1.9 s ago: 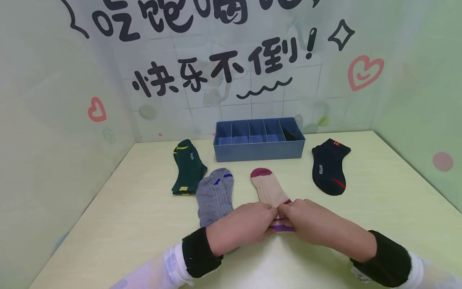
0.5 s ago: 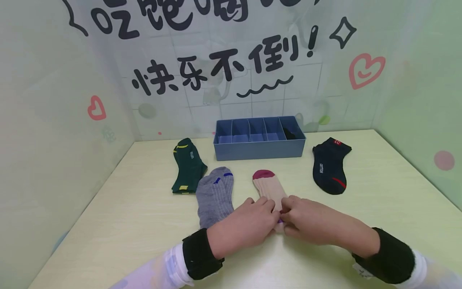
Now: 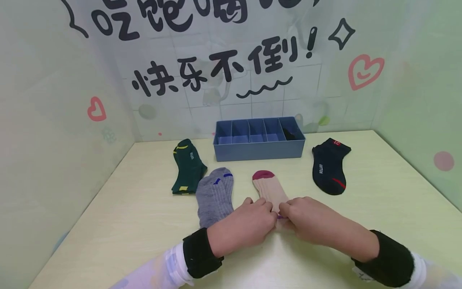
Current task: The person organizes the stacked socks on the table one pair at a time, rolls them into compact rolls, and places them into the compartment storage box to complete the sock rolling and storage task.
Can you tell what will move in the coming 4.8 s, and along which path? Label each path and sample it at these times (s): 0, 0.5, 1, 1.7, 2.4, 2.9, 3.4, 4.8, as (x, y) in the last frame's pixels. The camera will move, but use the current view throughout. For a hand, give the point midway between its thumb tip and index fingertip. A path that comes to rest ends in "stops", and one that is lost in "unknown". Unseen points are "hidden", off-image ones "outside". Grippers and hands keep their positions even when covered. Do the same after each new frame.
beige socks with maroon toes: (274, 197) (273, 198) (274, 198) (274, 201) (276, 202) (274, 201) (274, 201) (273, 209)

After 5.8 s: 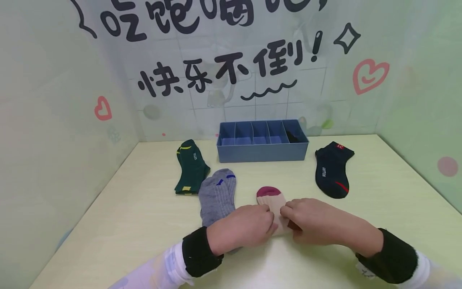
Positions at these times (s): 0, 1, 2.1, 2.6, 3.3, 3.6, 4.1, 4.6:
right hand: (287, 224) (283, 219) (285, 222) (282, 219) (284, 222) (287, 220) (284, 215) (280, 211)

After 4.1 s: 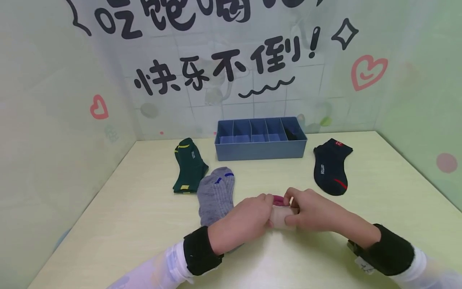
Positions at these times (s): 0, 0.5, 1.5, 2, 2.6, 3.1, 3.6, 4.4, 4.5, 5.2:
beige socks with maroon toes: (280, 214) (279, 212) (278, 213) (281, 219) (278, 217) (277, 214) (278, 216) (278, 218) (279, 214) (282, 205)
left hand: (267, 213) (265, 212) (262, 209) (263, 213) (263, 210) (262, 209) (263, 213) (262, 213) (265, 209) (269, 195)
right hand: (283, 213) (278, 209) (279, 211) (280, 212) (278, 212) (278, 212) (277, 214) (279, 214) (281, 209) (276, 192)

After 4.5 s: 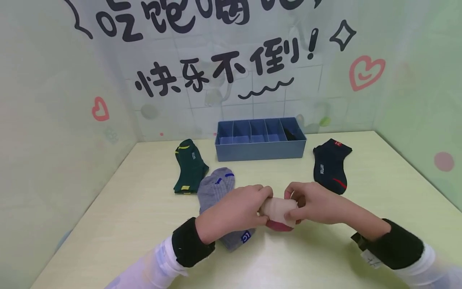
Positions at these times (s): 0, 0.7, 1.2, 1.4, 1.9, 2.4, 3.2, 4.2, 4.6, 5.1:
beige socks with maroon toes: (279, 213) (282, 204) (285, 199) (284, 197) (279, 127) (270, 129) hidden (272, 134) stops
gray socks with blue marks: (216, 200) (216, 200) (216, 200) (216, 200) (216, 200) (217, 198) (231, 205) (259, 221) (260, 192) (260, 210)
left hand: (265, 208) (269, 195) (272, 184) (270, 181) (259, 176) (249, 220) (256, 238) (242, 210) (251, 193) (247, 219)
right hand: (280, 208) (275, 192) (276, 188) (277, 185) (277, 124) (269, 131) (258, 137) (259, 177) (280, 136) (276, 166)

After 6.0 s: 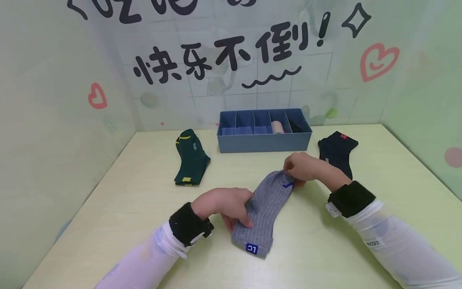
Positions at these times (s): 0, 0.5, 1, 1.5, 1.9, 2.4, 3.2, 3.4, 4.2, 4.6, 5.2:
gray socks with blue marks: (263, 213) (261, 205) (263, 203) (262, 203) (264, 203) (269, 189) (264, 201) (262, 200) (263, 186) (263, 187) (273, 189)
left hand: (250, 211) (249, 199) (250, 194) (252, 194) (251, 199) (268, 224) (264, 240) (264, 237) (260, 224) (262, 223) (257, 222)
right hand: (281, 173) (284, 167) (278, 174) (271, 190) (272, 190) (278, 173) (282, 170) (280, 177) (277, 221) stops

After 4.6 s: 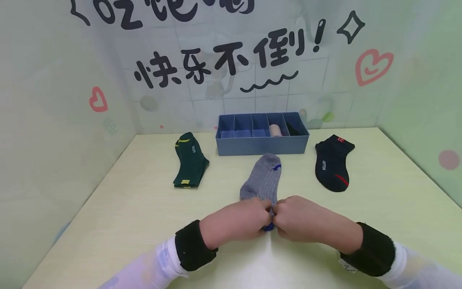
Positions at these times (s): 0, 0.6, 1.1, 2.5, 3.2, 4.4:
gray socks with blue marks: (261, 189) (271, 191) (271, 186) stops
left hand: (260, 225) (255, 223) (261, 216) (257, 214) (258, 212) (252, 215)

